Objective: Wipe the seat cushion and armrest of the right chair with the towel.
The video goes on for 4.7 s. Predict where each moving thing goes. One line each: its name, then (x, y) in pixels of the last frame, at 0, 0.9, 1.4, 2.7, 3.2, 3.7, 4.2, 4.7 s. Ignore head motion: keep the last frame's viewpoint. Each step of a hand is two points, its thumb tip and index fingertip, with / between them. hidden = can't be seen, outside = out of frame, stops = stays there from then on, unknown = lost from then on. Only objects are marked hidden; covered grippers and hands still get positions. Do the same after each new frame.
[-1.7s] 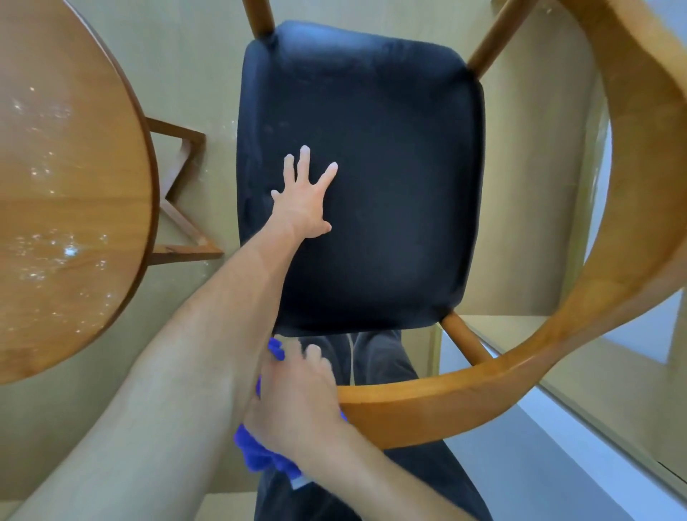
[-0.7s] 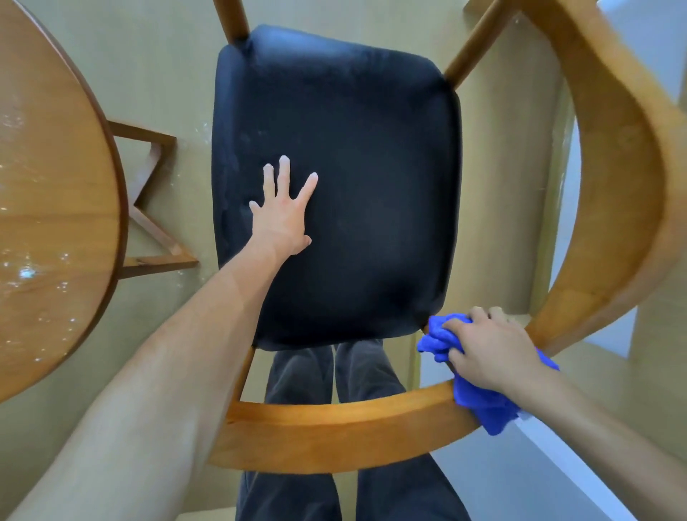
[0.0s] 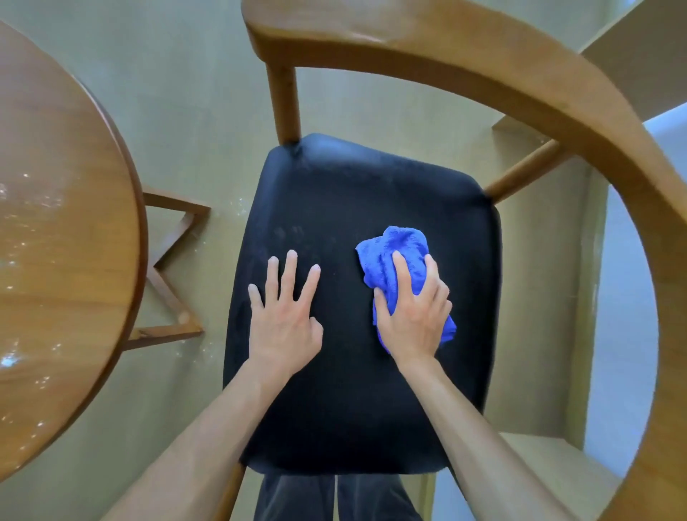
blue towel: (403, 286) (322, 175) (277, 325) (336, 396) (338, 384) (267, 218) (270, 305) (306, 193)
left hand: (303, 326)/(308, 273) (268, 328)/(265, 313) (258, 347)/(255, 322) (327, 403)/(368, 381) (331, 405)/(363, 367) (272, 209)/(255, 173) (283, 297)/(262, 258) (309, 193)/(301, 150)
right hand: (380, 289)/(398, 259) (328, 191)/(307, 155) (290, 359)/(253, 329) (397, 297)/(394, 262) stops

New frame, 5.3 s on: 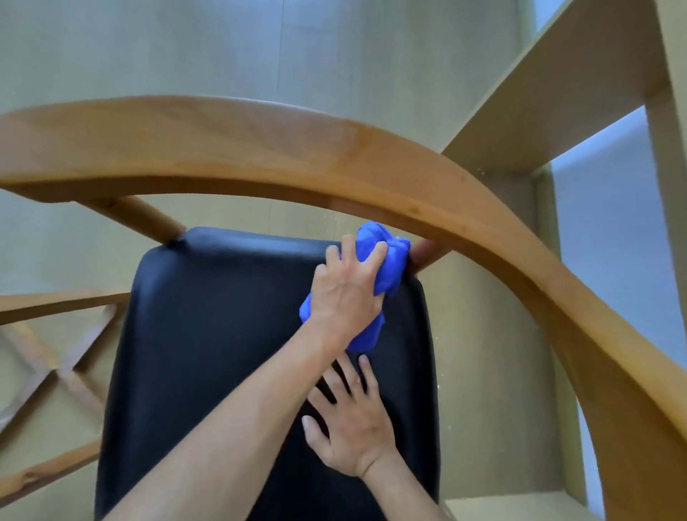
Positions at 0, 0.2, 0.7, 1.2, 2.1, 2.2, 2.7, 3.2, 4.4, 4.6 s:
blue towel: (360, 286) (235, 281) (287, 347) (318, 356) (294, 376) (173, 408) (374, 443) (377, 465) hidden hidden
left hand: (366, 308)/(372, 263) (245, 285)/(242, 236) (323, 361)/(292, 310) (179, 484)/(176, 424) (181, 513)/(174, 456) outside/(168, 468) outside/(154, 489) outside/(151, 491) unknown
right hand: (307, 414)/(303, 368) (307, 411)/(298, 368) (366, 366)/(363, 325) (284, 348)/(311, 310) (263, 374)/(277, 330) (160, 411)/(145, 370) (352, 428)/(368, 389) (377, 461)/(361, 422) unknown

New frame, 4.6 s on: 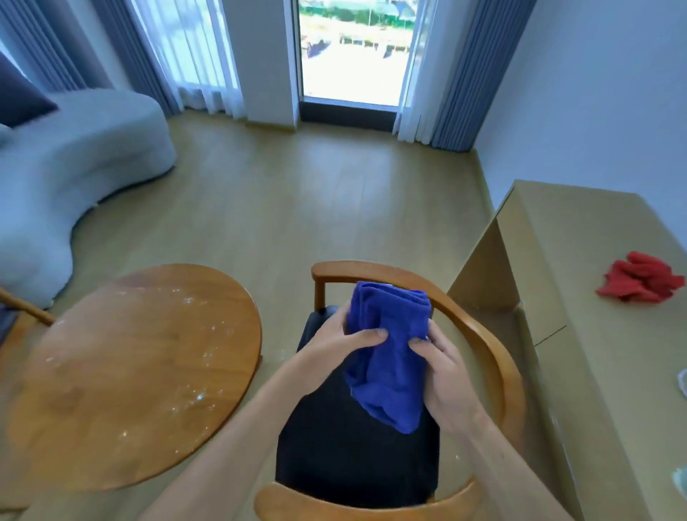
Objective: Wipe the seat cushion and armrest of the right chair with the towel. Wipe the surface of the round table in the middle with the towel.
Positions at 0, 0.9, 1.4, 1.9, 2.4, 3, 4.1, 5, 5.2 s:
blue towel: (388, 352) (216, 412) (4, 394) outside (3, 347) (4, 321) (133, 343) (229, 349) (176, 322)
left hand: (389, 332)/(384, 307) (215, 404)/(204, 356) outside outside outside outside (83, 363)/(105, 336) (123, 352)/(131, 338) (125, 351)/(131, 341)
right hand: (407, 334)/(396, 312) (266, 364)/(256, 366) (112, 341)/(153, 313) outside (8, 333)/(63, 290) (19, 311)/(14, 291) (115, 367)/(121, 345) (222, 338)/(247, 327) (160, 315)/(185, 298)

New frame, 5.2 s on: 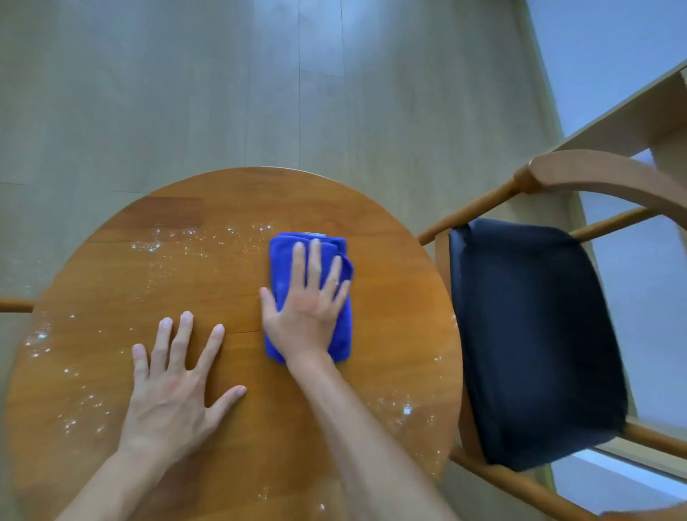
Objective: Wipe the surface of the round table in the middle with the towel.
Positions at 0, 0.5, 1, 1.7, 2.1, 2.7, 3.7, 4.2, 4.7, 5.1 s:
blue towel: (309, 298) (452, 358) (319, 352) (208, 258) (303, 256) (293, 263) (284, 248) (76, 296) (216, 284) (280, 312)
left hand: (246, 376)/(215, 341) (248, 377)/(216, 343) (255, 374)/(219, 342) (238, 390)/(216, 339) (240, 389)/(218, 336) (331, 271)/(313, 233) (307, 260)/(305, 235) (87, 285)/(85, 268) (222, 296)/(223, 273) (304, 324)/(301, 300)
right hand: (269, 289)/(304, 247) (449, 336)/(476, 322) (301, 375)/(292, 331) (182, 274)/(178, 233) (266, 240)/(302, 218) (360, 286)/(370, 257) stops

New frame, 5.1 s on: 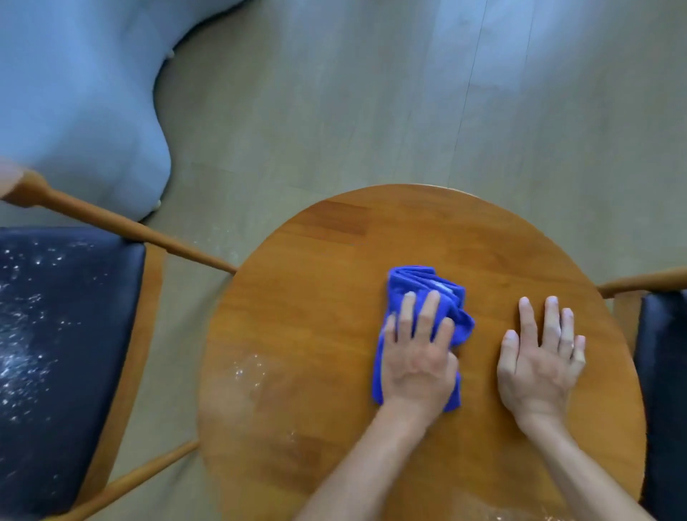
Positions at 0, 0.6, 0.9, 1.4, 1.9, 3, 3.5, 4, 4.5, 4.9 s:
blue towel: (421, 336) (232, 363) (409, 392) (240, 357) (444, 371) (463, 462) (423, 448) outside outside (289, 498)
left hand: (442, 356)/(443, 330) (245, 358)/(248, 340) (422, 409)/(433, 390) (251, 347)/(250, 330) (368, 345)/(369, 304) (277, 387)/(250, 309) (336, 429)/(323, 344) (350, 441)/(336, 353) (348, 442)/(338, 352) (319, 385)/(329, 349)
right hand: (516, 334)/(530, 305) (514, 334)/(532, 303) (515, 334)/(532, 302) (514, 334)/(532, 302) (485, 348)/(501, 311) (438, 439)/(474, 416) (403, 440)/(421, 407) outside outside (271, 486)/(277, 452)

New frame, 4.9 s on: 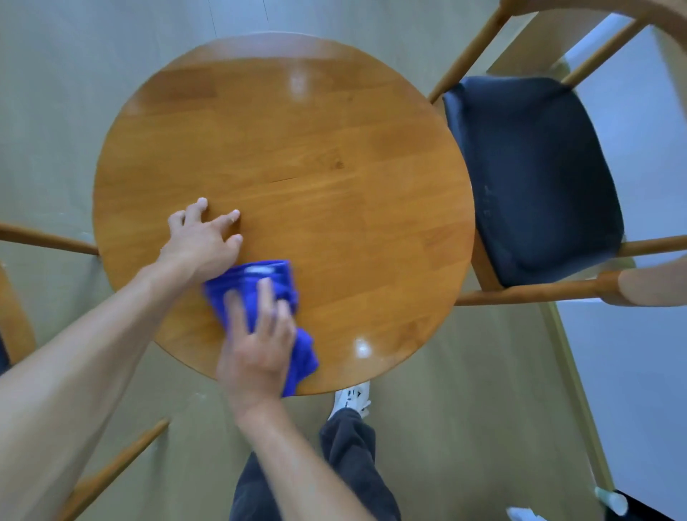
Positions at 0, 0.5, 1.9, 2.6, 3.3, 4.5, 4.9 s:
blue towel: (261, 325) (445, 281) (304, 247) (134, 229) (138, 221) (330, 157) (171, 171)
left hand: (240, 231)/(234, 207) (251, 271)/(235, 209) (320, 249)/(291, 215) (160, 231)/(121, 199) (163, 215)/(110, 203) (353, 169)/(346, 131) (196, 176)/(171, 139)
right hand: (241, 321)/(231, 294) (424, 268)/(441, 244) (369, 213)/(371, 194) (376, 227)/(387, 201) stops

